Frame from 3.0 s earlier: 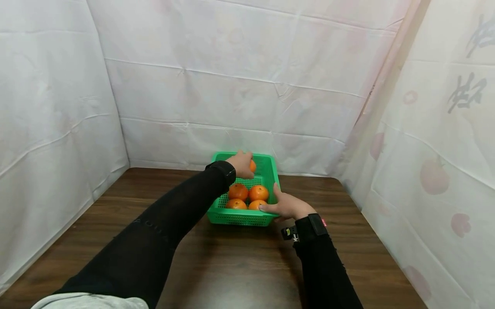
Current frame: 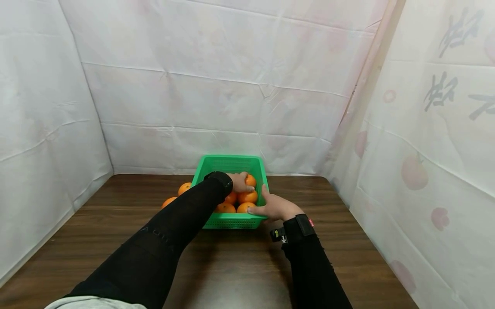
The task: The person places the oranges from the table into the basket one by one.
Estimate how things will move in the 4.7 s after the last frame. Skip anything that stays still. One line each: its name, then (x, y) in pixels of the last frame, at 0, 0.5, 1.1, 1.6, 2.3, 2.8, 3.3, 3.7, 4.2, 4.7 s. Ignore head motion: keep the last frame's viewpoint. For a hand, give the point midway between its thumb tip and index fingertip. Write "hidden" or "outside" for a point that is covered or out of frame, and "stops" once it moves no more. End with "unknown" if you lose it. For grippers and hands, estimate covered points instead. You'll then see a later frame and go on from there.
left hand: (250, 183) (244, 175) (231, 178) (221, 180) (210, 182) (203, 181) (194, 176) (184, 176) (176, 197) (177, 208)

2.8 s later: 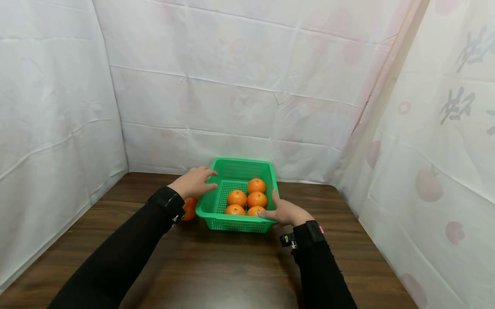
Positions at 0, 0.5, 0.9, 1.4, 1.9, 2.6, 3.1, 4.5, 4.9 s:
left hand: (215, 182) (208, 176) (198, 175) (189, 195) (190, 206) (193, 210) (195, 211) (198, 221) (191, 224)

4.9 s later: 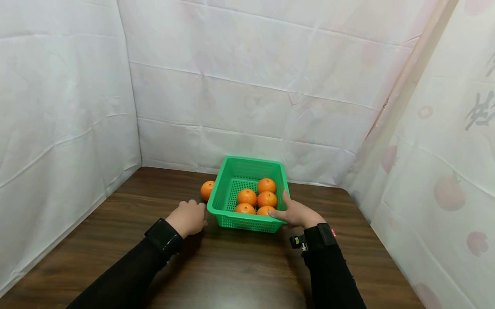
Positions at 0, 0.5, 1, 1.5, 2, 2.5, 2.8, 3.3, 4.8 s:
orange: hidden (197, 219) (197, 220) (198, 220) (194, 221) (190, 216) (189, 209) (192, 198) hidden
left hand: (200, 221) (200, 231) (199, 230) (199, 230) (196, 229) (194, 220) (193, 215) (196, 202) (212, 182)

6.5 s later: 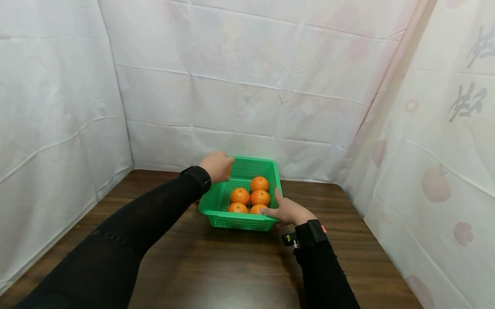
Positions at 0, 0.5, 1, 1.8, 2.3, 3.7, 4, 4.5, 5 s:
orange: (225, 170) (233, 171) (237, 170) (239, 172) (241, 174) (243, 179) stops
left hand: (230, 172) (236, 176) (240, 172) (241, 174) (244, 174) (248, 179) (248, 180) (246, 181) (245, 177)

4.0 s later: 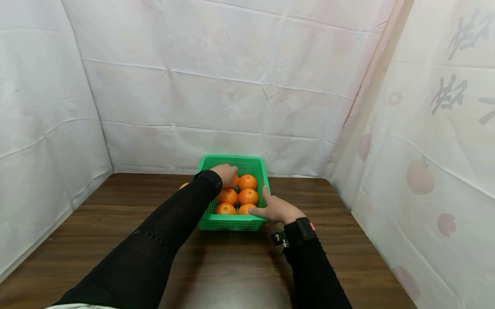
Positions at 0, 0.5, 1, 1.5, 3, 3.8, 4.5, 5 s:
left hand: (235, 180) (234, 181) (232, 177) (232, 175) (202, 184) (183, 175) (192, 192) (188, 200)

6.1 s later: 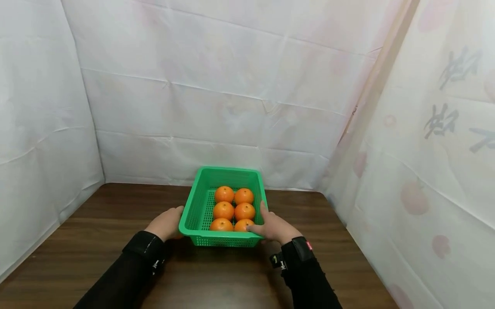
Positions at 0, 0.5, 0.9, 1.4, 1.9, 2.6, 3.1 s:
orange: hidden hidden (176, 227) (177, 196) (192, 180) (210, 172) (221, 172)
left hand: (184, 227) (186, 228) (187, 226) (181, 201) (196, 182) (214, 171) (225, 169)

